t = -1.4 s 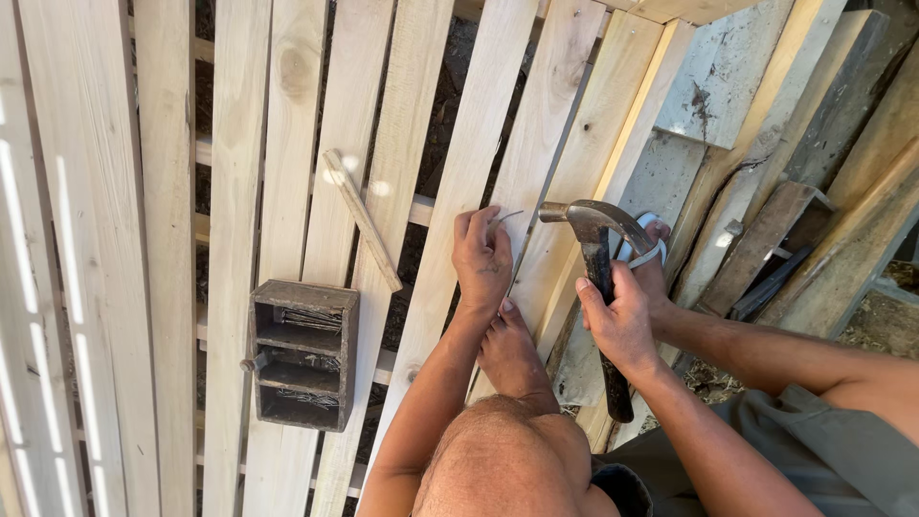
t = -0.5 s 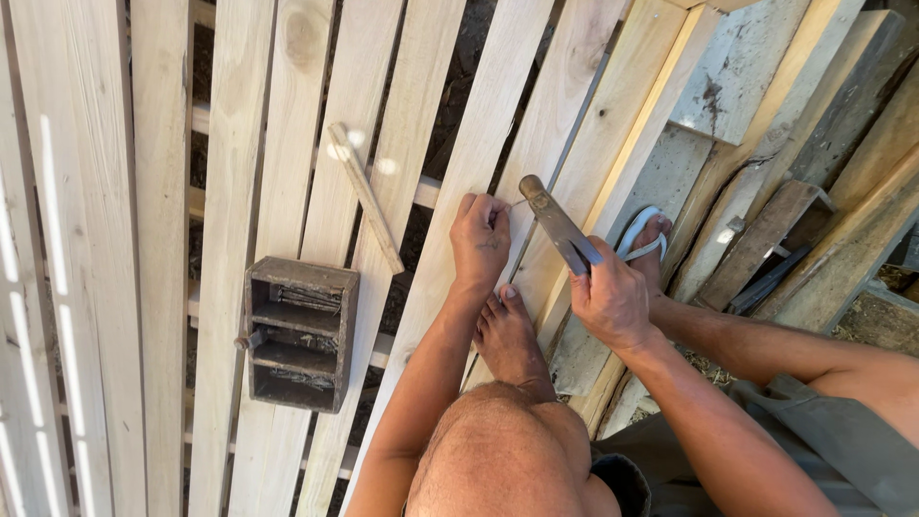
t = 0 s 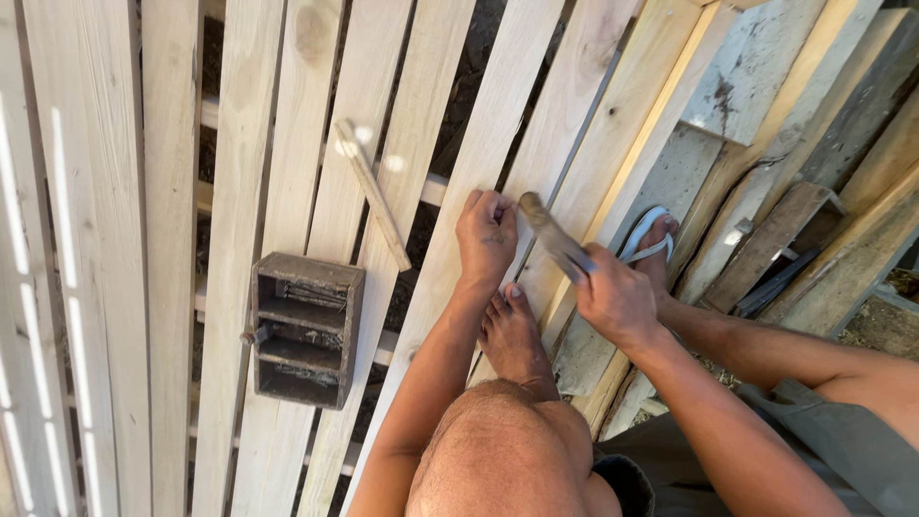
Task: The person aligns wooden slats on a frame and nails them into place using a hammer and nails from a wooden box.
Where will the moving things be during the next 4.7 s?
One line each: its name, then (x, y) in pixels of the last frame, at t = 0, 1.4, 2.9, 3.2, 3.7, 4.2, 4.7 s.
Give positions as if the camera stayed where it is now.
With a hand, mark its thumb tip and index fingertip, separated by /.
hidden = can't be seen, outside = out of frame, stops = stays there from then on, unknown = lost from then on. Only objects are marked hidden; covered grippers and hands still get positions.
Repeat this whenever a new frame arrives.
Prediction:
claw hammer: (572, 258) (626, 227) (607, 106) outside outside (645, 194) (651, 187)
small steel nail: (510, 205) outside outside outside outside outside outside
left hand: (508, 208)/(506, 210) outside outside outside outside outside outside
right hand: (575, 266)/(583, 249) (606, 239)/(613, 225) (586, 118)/(600, 97) outside outside (626, 192)/(624, 192) (634, 191)/(631, 190)

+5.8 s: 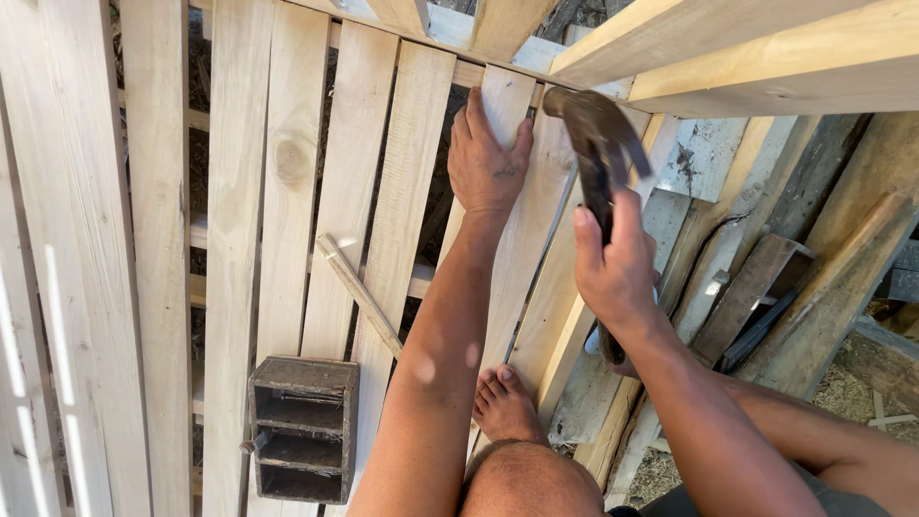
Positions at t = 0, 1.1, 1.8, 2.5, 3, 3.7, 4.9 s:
claw hammer: (599, 194) (576, 171) (566, 158) (606, 326) (614, 299) (562, 341) (551, 336)
dark wooden nail box: (303, 431) (303, 431) (303, 431) (303, 431) (303, 431) (286, 439) (302, 415)
left hand: (525, 125)/(468, 87) (523, 118)/(466, 82) (523, 117)/(462, 80) (487, 340)/(476, 321) (304, 443)/(307, 438) (346, 463)/(339, 465) (344, 447)/(340, 456)
right hand: (576, 210)/(593, 183) (538, 183)/(556, 174) (527, 178)/(546, 169) (590, 344)/(606, 338) (587, 323)/(616, 311) (534, 336)/(561, 333) (417, 164)/(364, 153)

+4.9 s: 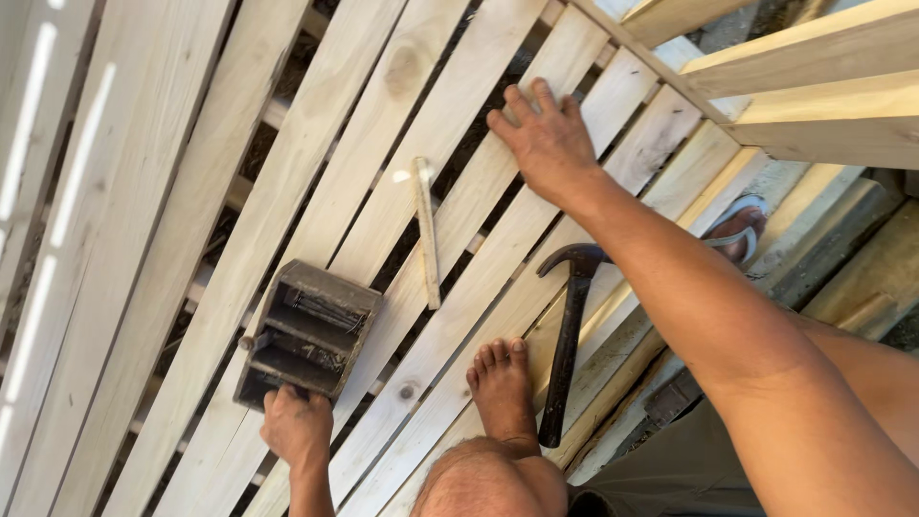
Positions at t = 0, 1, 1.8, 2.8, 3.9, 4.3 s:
claw hammer: (570, 327) (570, 327) (570, 327) (579, 336) (609, 322) (614, 285)
dark wooden nail box: (307, 339) (302, 339) (303, 343) (333, 340) stops
pale wooden slat: (457, 223) (447, 230) (459, 225) (470, 206) stops
small steel nail: hidden hidden hidden hidden (587, 82) (608, 86)
left hand: (315, 387)/(303, 396) (309, 400)/(304, 406) (307, 397)/(306, 403) (567, 167)/(567, 167) (572, 97)/(572, 91) (586, 93)/(587, 84)
right hand: (536, 144)/(492, 113) (528, 143)/(480, 120) (544, 151)/(490, 122) (570, 329)/(599, 317) (606, 320)/(598, 323) (619, 275)/(612, 277)

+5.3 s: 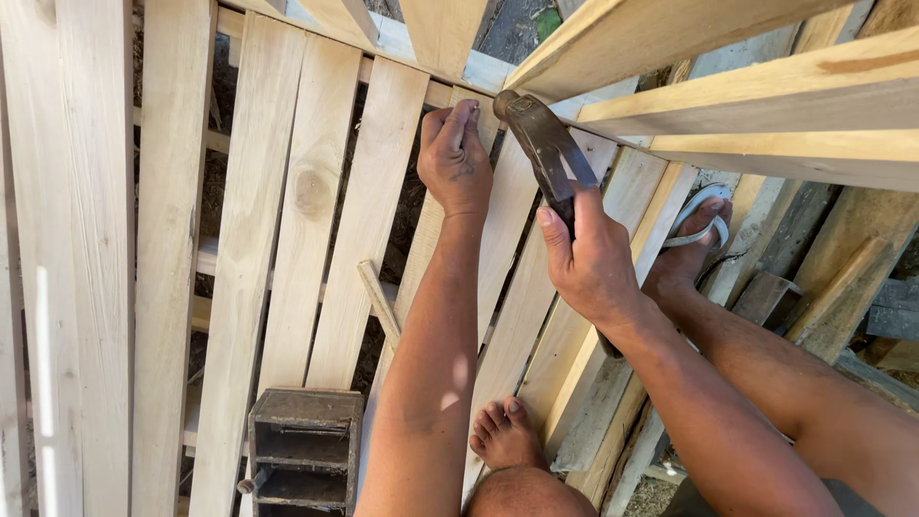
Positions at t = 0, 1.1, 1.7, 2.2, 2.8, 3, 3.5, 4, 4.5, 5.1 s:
claw hammer: (566, 208) (648, 329) (631, 315) (593, 316) (599, 325) (599, 322) (569, 190) (557, 155) (543, 158) (592, 327)
small steel nail: (475, 109) (510, 94) (510, 94) (510, 94) (510, 94) (510, 94) hidden hidden hidden hidden
left hand: (474, 110)/(473, 102) (501, 149)/(470, 110) (512, 149)/(462, 111) (504, 151)/(457, 114) (500, 150)/(457, 115) (502, 151)/(459, 115) (498, 144)/(454, 109) (502, 141)/(457, 108) (502, 136)/(455, 101) (514, 154)/(469, 114)
right hand: (550, 218)/(568, 183) (627, 342)/(628, 327) (617, 323)/(622, 303) (578, 318)/(578, 306) (584, 333)/(589, 314) (585, 332)/(594, 308) (548, 200)/(564, 165) (531, 169)/(555, 149) (519, 163)/(540, 135) (572, 326)/(589, 293)

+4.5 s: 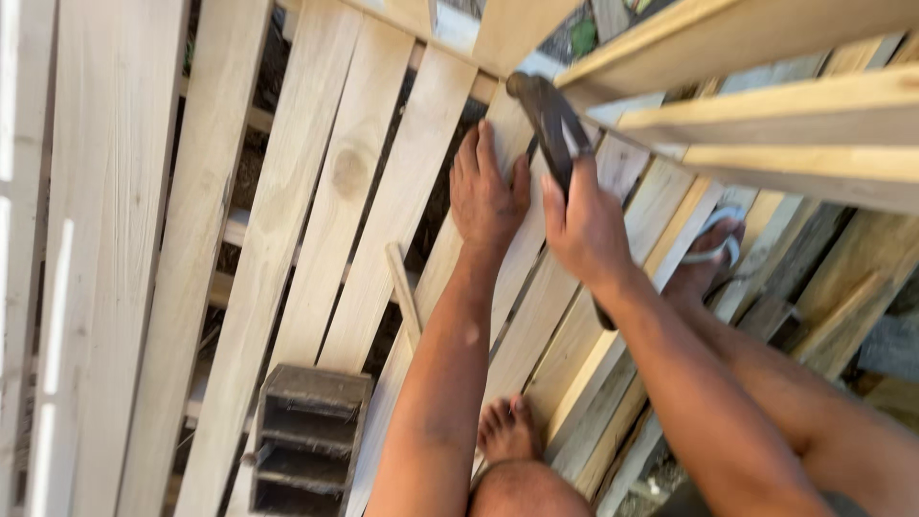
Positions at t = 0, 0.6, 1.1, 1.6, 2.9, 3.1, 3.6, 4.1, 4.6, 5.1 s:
claw hammer: (569, 175) (595, 339) (606, 368) outside (577, 327) (580, 324) (576, 309) (591, 318) (595, 329) (583, 325)
dark wooden nail box: (309, 445) (309, 445) (309, 445) (309, 445) (98, 345) (77, 371) stops
short wooden spacer stick: (405, 297) (405, 297) (405, 297) (405, 297) (405, 297) (405, 297) (405, 297) (324, 355) (36, 382) (8, 429)
pale wooden slat: (368, 266) (368, 266) (368, 266) (368, 266) (368, 266) (368, 266) (368, 266) (368, 266) (368, 266) (395, 244)
left hand: (527, 148)/(487, 109) (536, 166)/(498, 123) (411, 452)/(426, 447) outside (172, 372)/(194, 367) (259, 351)/(252, 351) (409, 227)/(361, 218) (362, 357)/(347, 359) (161, 356)/(136, 356) (436, 236)/(378, 208)
right hand: (547, 178)/(569, 153) (579, 338)/(597, 307) (595, 370)/(612, 348) outside (570, 330)/(587, 321) (565, 323)/(582, 317) (572, 325)/(588, 319) (578, 321)/(595, 316) (582, 328)/(599, 321) (573, 326)/(588, 321)

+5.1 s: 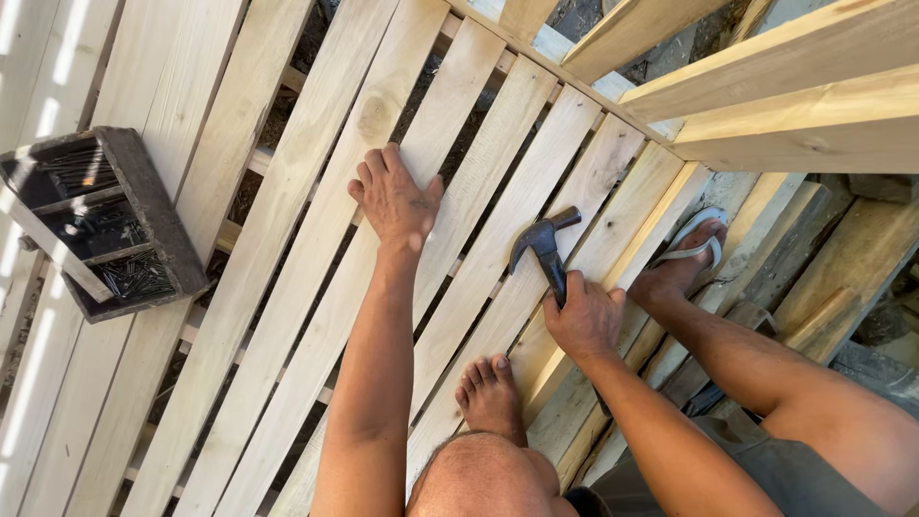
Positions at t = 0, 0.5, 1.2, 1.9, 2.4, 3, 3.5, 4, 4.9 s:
claw hammer: (561, 292) (558, 289) (557, 291) (559, 292) (561, 282) (543, 286) (543, 273) (507, 285) (516, 264)
pale wooden slat: (409, 180) (408, 182) (408, 187) (409, 184) (401, 198) (362, 209) stops
left hand: (443, 186)/(394, 147) (444, 189)/(399, 154) (444, 190)/(398, 151) (446, 191)/(400, 148) (433, 193)/(408, 159) (439, 234)/(414, 206) (446, 446)/(428, 383) (325, 302)/(339, 276) outside
right hand: (551, 294)/(565, 289) (550, 293)/(564, 290) (551, 292)/(564, 290) (552, 292)/(565, 290) (554, 285)/(568, 282) (534, 291)/(549, 285) (527, 267)/(544, 261) (499, 283)/(514, 276) (501, 261)/(513, 266)

